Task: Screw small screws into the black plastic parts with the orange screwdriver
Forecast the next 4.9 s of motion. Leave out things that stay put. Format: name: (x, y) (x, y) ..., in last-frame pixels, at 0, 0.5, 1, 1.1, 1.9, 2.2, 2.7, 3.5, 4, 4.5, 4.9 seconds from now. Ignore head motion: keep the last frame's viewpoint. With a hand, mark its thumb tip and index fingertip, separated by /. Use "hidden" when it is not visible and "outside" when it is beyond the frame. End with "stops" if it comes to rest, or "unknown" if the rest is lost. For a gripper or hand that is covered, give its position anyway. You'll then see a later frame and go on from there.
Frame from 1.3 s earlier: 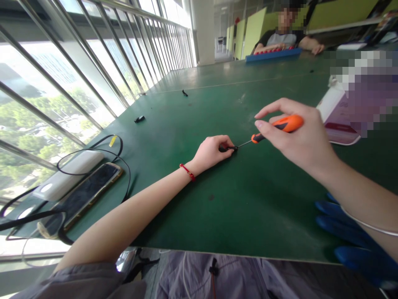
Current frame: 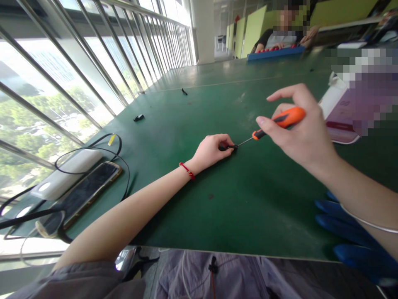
orange and black screwdriver: (277, 123) (279, 125) (279, 125) (278, 125) (277, 125) (271, 118) (270, 115) (278, 124) stops
right hand: (256, 123)/(265, 108) (257, 123)/(264, 114) (257, 121)/(262, 118) (258, 121)/(261, 121) (254, 123)/(264, 112) (259, 128)/(267, 101) (260, 126)/(270, 98) (258, 121)/(263, 122) (259, 122)/(263, 117) (258, 123)/(263, 115) (257, 122)/(261, 120)

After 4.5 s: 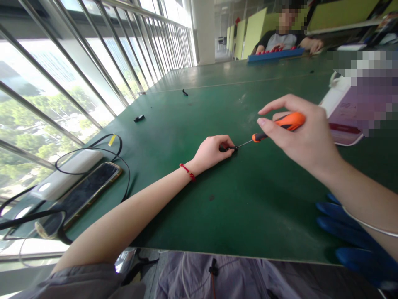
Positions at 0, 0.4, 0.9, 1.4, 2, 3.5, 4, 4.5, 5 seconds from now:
orange and black screwdriver: (277, 125) (279, 127) (279, 128) (277, 127) (272, 118) (272, 117) (275, 125) (275, 121) (280, 128)
right hand: (259, 124)/(264, 117) (258, 124)/(262, 122) (258, 124)/(263, 126) (259, 125)/(262, 119) (261, 127)/(267, 104) (258, 129)/(267, 100) (256, 127)/(263, 107) (256, 126)/(267, 104) (257, 124)/(264, 113)

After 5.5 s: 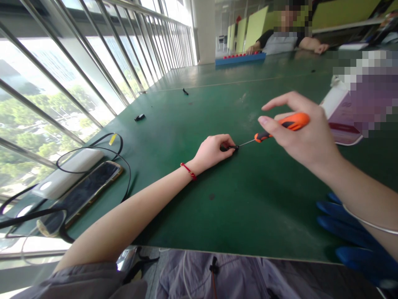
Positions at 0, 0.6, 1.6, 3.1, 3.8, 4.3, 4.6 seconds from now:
orange and black screwdriver: (281, 125) (279, 127) (278, 127) (271, 118) (281, 127) (277, 129) (277, 125)
right hand: (259, 122)/(264, 114) (258, 124)/(262, 122) (260, 126)/(263, 116) (261, 128)/(268, 105) (258, 124)/(263, 124) (257, 127)/(260, 126) (257, 128)/(265, 108)

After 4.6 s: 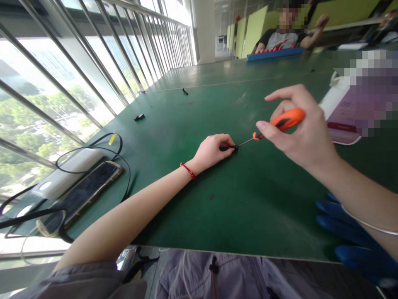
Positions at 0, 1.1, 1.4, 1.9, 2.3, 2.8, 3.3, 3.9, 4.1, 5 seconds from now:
right hand: (256, 127)/(265, 107) (258, 127)/(261, 124) (256, 126)/(263, 113) (255, 125)/(262, 113) (257, 124)/(269, 104) (257, 123)/(266, 110) (255, 123)/(264, 113) (259, 125)/(262, 116) (260, 127)/(271, 99) (261, 128)/(269, 98)

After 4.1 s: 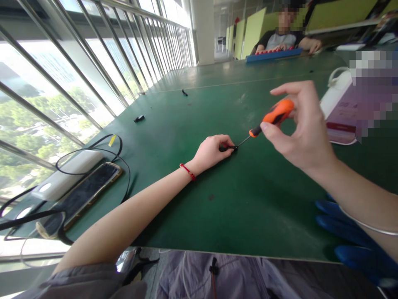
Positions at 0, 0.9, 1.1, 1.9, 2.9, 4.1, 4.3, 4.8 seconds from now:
orange and black screwdriver: (270, 119) (270, 119) (278, 129) (275, 123) (279, 127) (269, 119) (277, 128) (274, 125)
right hand: (259, 128)/(269, 100) (260, 129)/(268, 99) (256, 122)/(261, 127) (258, 127)/(265, 106) (258, 121)/(263, 119) (258, 128)/(265, 104) (257, 123)/(262, 119) (259, 125)/(262, 113)

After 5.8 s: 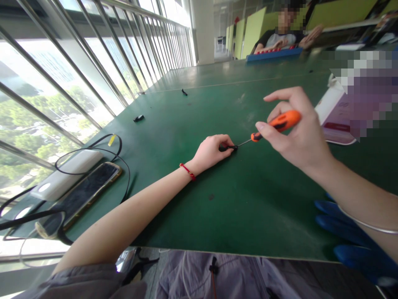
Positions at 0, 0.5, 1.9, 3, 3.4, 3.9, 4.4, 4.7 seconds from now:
right hand: (257, 127)/(262, 108) (254, 126)/(262, 114) (257, 124)/(260, 121) (256, 128)/(262, 110) (256, 129)/(262, 107) (255, 127)/(259, 118) (256, 125)/(259, 124) (256, 126)/(260, 116)

